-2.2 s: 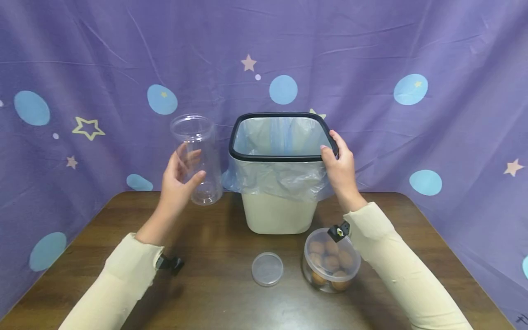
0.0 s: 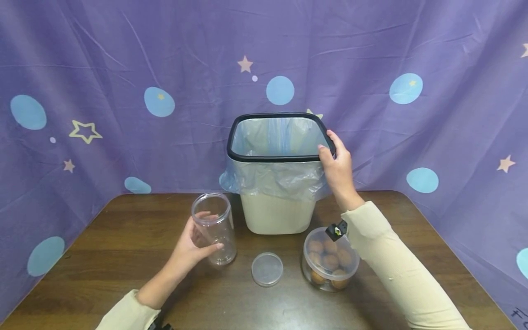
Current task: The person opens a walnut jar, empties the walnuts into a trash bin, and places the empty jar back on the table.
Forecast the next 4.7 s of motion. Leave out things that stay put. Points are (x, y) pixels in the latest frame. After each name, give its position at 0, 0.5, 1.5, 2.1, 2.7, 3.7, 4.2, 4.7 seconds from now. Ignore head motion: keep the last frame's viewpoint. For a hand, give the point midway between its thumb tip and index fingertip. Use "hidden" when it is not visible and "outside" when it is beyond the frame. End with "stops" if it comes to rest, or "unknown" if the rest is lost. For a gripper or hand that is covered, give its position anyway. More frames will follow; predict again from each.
tall empty clear plastic jar: (215, 230) (221, 232) (231, 235) stops
left hand: (209, 229) (213, 231) (224, 233) (225, 231) (226, 230) (201, 216) (213, 229) (236, 247)
right hand: (318, 138) (318, 138) (318, 138) (318, 137) (319, 137) (322, 140) (332, 165) (340, 201)

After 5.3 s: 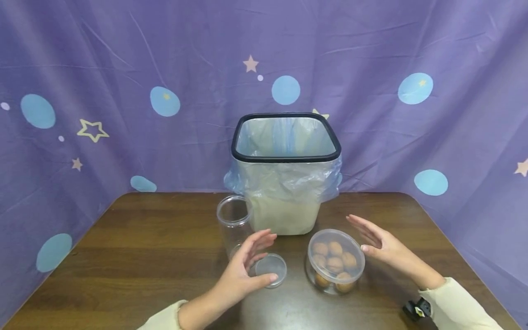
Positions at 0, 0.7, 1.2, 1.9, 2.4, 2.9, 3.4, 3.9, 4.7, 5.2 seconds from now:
wide clear lidded jar of walnuts: (335, 262) (335, 262) (335, 262) (336, 262) (335, 261) (335, 261) (330, 261) (321, 263) (301, 267) (293, 253)
left hand: (268, 253) (296, 244) (310, 247) (316, 252) (315, 250) (316, 251) (310, 250) (296, 250) (279, 254) (271, 244)
right hand: (350, 232) (349, 252) (345, 257) (343, 258) (341, 259) (341, 258) (337, 255) (329, 253) (310, 256) (303, 245)

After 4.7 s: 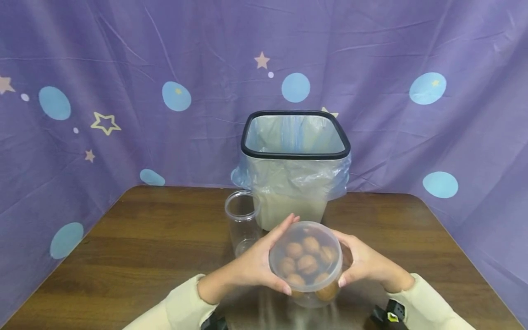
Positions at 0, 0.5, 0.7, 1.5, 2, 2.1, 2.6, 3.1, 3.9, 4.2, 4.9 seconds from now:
wide clear lidded jar of walnuts: (308, 263) (300, 250) (299, 244) (300, 243) (298, 242) (298, 242) (299, 243) (299, 243) (309, 246) (306, 263) (302, 261)
left hand: (286, 250) (278, 240) (278, 234) (278, 233) (278, 235) (277, 235) (278, 236) (279, 237) (274, 232) (274, 242) (277, 243)
right hand: (317, 253) (311, 242) (309, 243) (302, 244) (299, 244) (299, 244) (300, 246) (298, 246) (314, 244) (312, 257) (309, 255)

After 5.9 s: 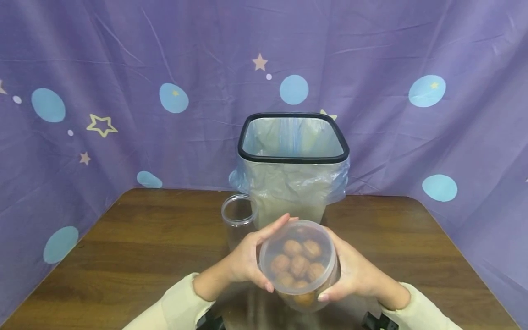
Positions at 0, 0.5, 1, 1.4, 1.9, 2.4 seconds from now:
wide clear lidded jar of walnuts: (299, 264) (300, 256) (301, 248) (300, 250) (305, 255) (308, 270)
left hand: (277, 251) (276, 244) (280, 238) (279, 242) (281, 249) (273, 252)
right hand: (305, 259) (304, 254) (303, 246) (299, 250) (305, 257) (313, 268)

